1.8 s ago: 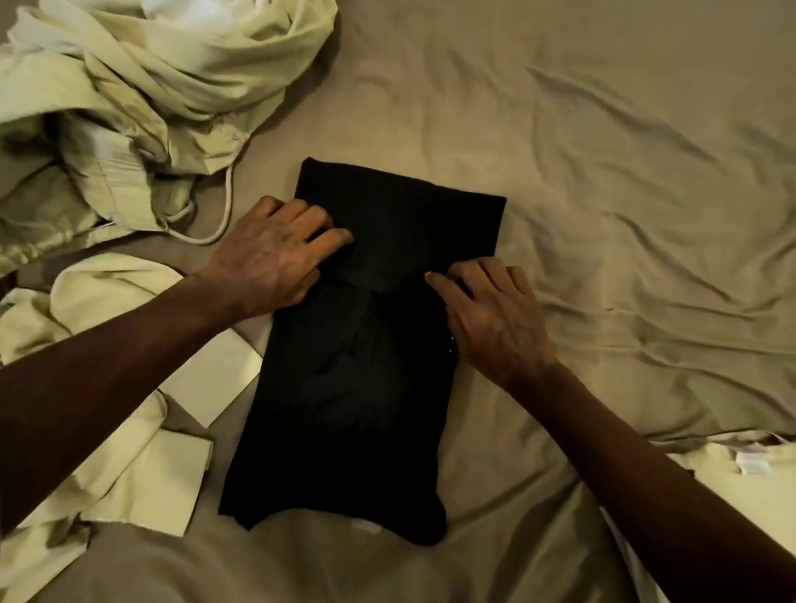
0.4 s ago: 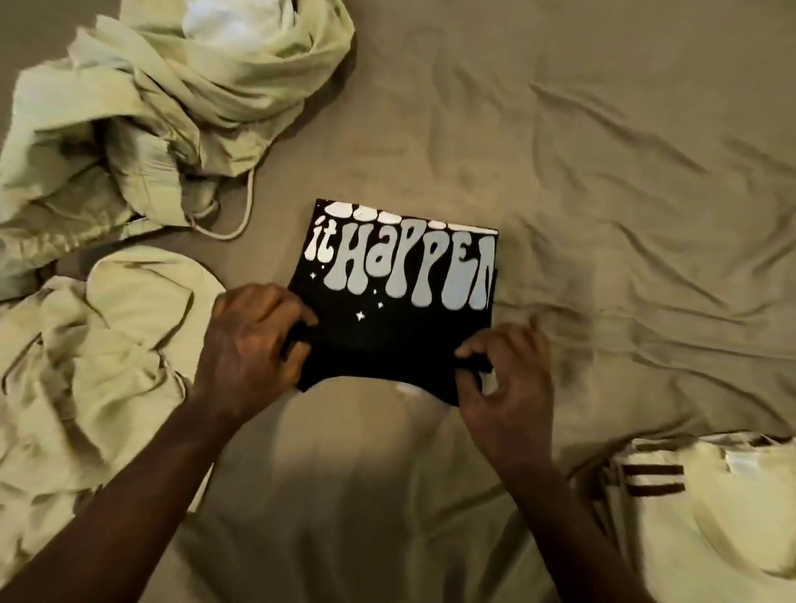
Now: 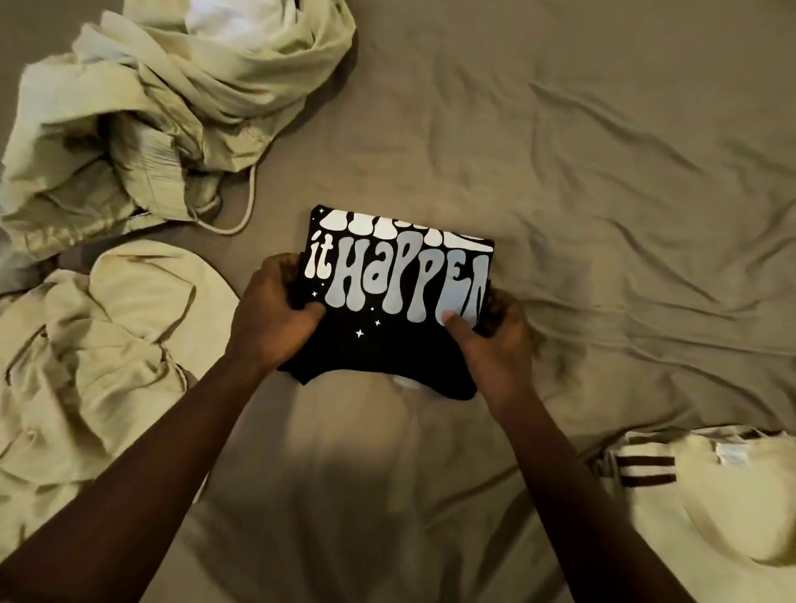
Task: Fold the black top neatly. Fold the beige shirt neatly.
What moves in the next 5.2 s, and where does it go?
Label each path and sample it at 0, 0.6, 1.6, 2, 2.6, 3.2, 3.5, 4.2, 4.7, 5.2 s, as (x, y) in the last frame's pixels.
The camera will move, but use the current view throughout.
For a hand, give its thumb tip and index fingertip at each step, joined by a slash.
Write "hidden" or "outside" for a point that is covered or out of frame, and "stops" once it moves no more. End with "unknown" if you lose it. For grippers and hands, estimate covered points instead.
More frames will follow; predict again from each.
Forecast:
black top with white lettering: (392, 302) (422, 269) (441, 408) (533, 447) (791, 585) outside stops
beige button-up shirt: (93, 373) (93, 373) (93, 373) (93, 373) (93, 373) (93, 373) (93, 373) outside (74, 480) outside
left hand: (319, 304)/(301, 262) (338, 203)/(345, 200) (378, 351)/(351, 349) (440, 399)/(406, 385) (680, 521)/(638, 495) (306, 539)/(253, 518) (127, 520)/(47, 540) (127, 513)/(31, 533) (123, 516)/(53, 516) outside
right hand: (444, 314)/(475, 295) (476, 263)/(479, 242) (505, 380)/(511, 380) (622, 392)/(576, 400) outside (508, 526)/(491, 479) (263, 479)/(244, 449) (23, 391)/(3, 364) (101, 390)/(68, 297) (30, 426)/(18, 423)

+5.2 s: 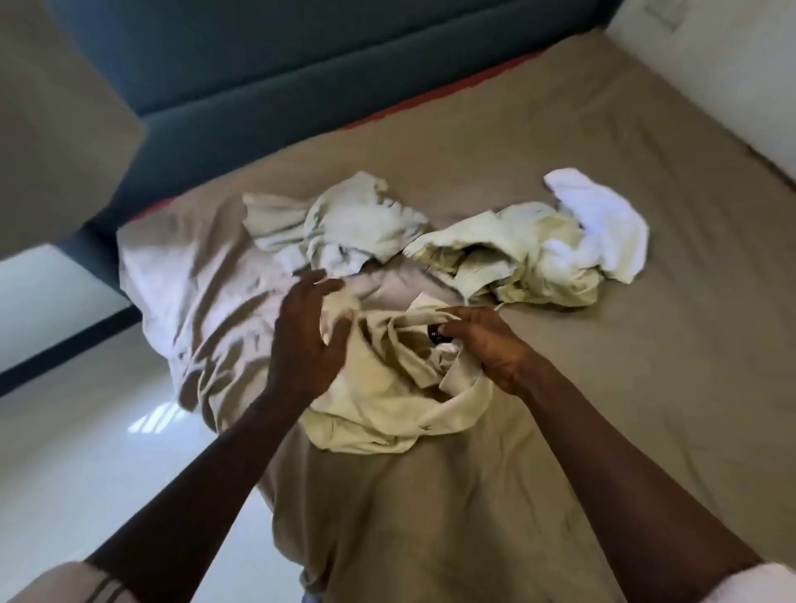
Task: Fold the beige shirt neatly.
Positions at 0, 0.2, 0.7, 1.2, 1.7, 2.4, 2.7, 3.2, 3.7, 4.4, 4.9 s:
beige button-up shirt: (392, 379) (441, 377) outside hidden outside outside outside outside outside outside outside
left hand: (345, 312)/(333, 284) (526, 332)/(531, 289) unknown
right hand: (441, 336)/(430, 329) (586, 290)/(543, 277) unknown

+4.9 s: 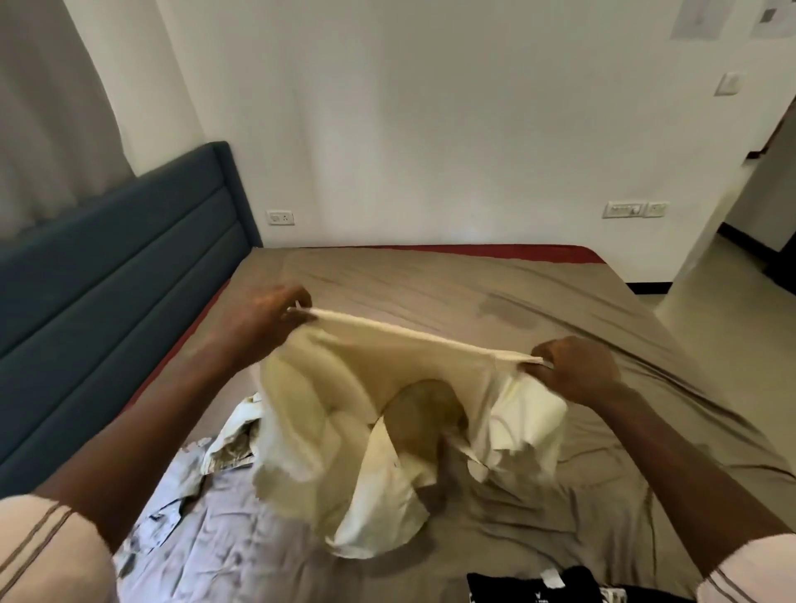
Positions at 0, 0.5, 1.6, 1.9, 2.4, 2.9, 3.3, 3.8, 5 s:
beige button-up shirt: (392, 404) (417, 370) (426, 463) (384, 469) (386, 487) (379, 490) stops
left hand: (307, 315)/(306, 308) (299, 293)/(311, 289) (318, 358)/(314, 373) (322, 380)/(329, 379) (336, 486)/(346, 483) (341, 489)/(341, 485) (339, 504)/(341, 503) stops
right hand: (522, 363)/(539, 364) (552, 316)/(540, 321) (637, 384)/(624, 379) (511, 350)/(510, 354) (343, 502)/(340, 508) (346, 496)/(342, 509) (337, 510)/(339, 512) stops

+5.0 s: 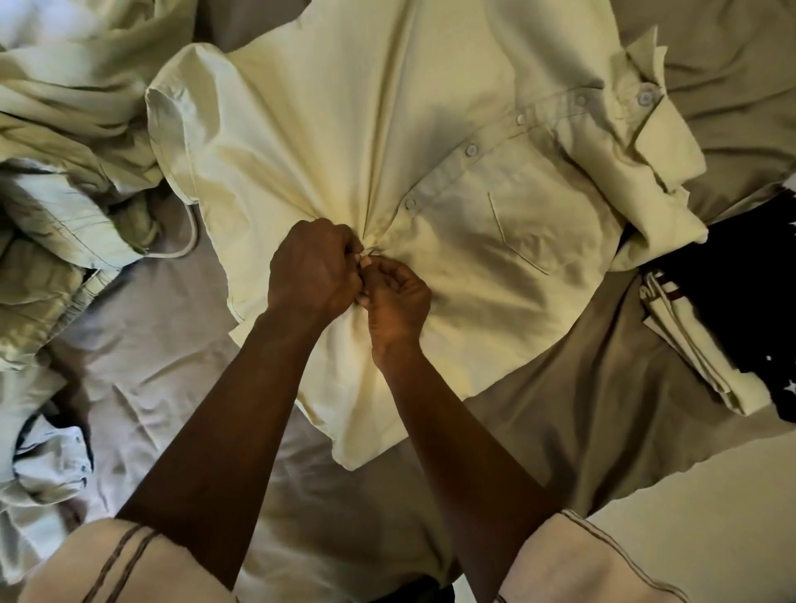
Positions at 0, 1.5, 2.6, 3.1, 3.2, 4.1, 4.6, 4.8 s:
beige button-up shirt: (423, 199) (407, 203) (412, 215) (412, 212) (412, 211) (374, 210) (408, 198) (408, 193)
left hand: (354, 256)/(359, 253) (272, 266)/(277, 260) (304, 300)/(301, 300) (300, 306)/(303, 301) (301, 315)/(305, 303) (247, 173)/(242, 170) (203, 119)/(196, 94) (173, 98)/(165, 78)
right hand: (362, 267)/(364, 267) (319, 289)/(307, 306) (312, 313)/(311, 309) (312, 316)/(312, 308) (311, 312)/(311, 307) (384, 160)/(368, 153) outside outside

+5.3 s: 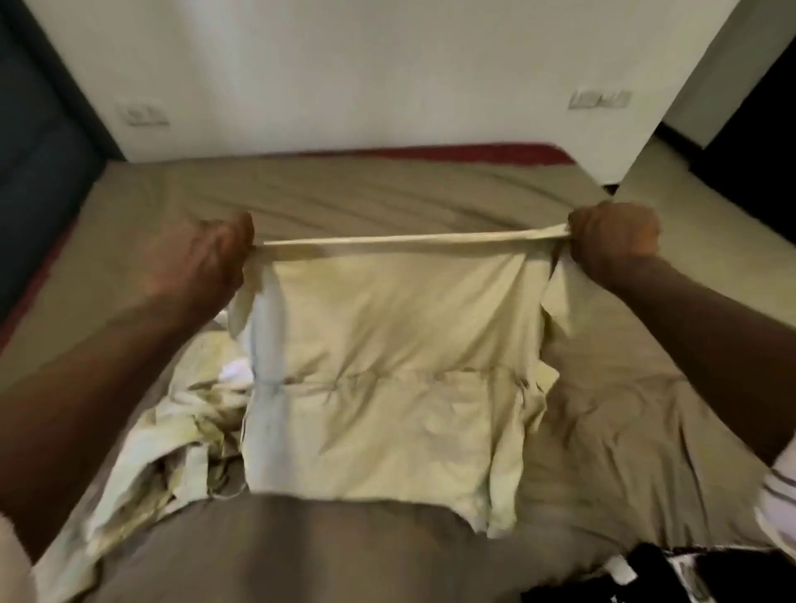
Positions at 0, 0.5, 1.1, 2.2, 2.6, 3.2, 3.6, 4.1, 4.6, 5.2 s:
beige button-up shirt: (398, 367) (615, 268) outside (329, 595) (304, 585) (274, 597) outside (316, 571) (332, 546) (324, 511)
pale khaki drawstring pants: (174, 429) (174, 429) (174, 429) (177, 436) (98, 450) (124, 489) stops
left hand: (239, 258)/(242, 247) (21, 264)/(45, 230) outside outside outside outside outside outside outside outside
right hand: (582, 234)/(584, 237) outside outside (183, 474)/(251, 415) (91, 436)/(110, 405) (178, 456)/(179, 455) (179, 469)/(194, 433) outside outside (344, 537)/(344, 537)

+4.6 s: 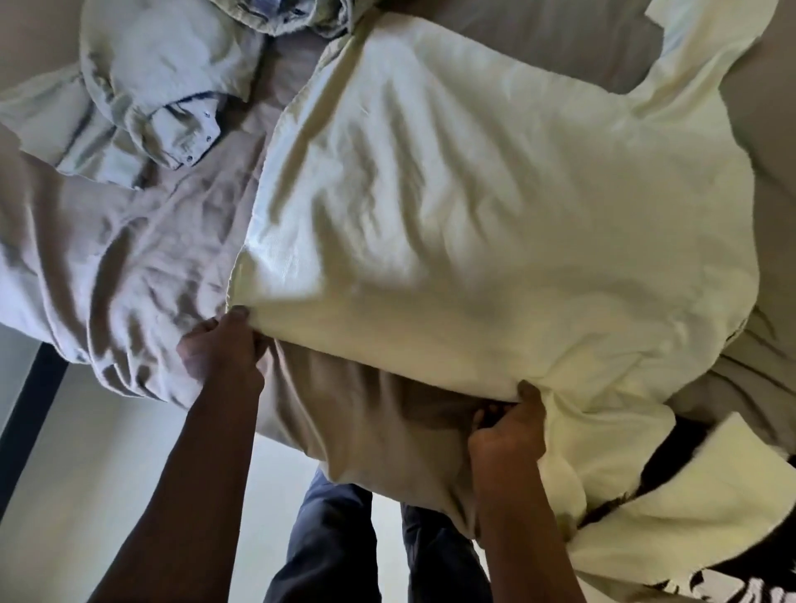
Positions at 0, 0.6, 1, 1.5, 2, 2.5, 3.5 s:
beige button-up shirt: (498, 230) (511, 189) (466, 189) (473, 190) (501, 194) (499, 200) (473, 224)
left hand: (249, 305)/(236, 318) (285, 152)/(263, 155) (251, 195)/(241, 204) (343, 238)/(338, 182) (396, 108)/(416, 58) (383, 21)/(384, 12) (396, 157)/(388, 92)
right hand: (522, 380)/(514, 389) (521, 229)/(519, 229) (364, 273)/(381, 233) (375, 260)/(400, 212) (567, 164)/(588, 110) (626, 120)/(624, 107) (485, 197)/(505, 170)

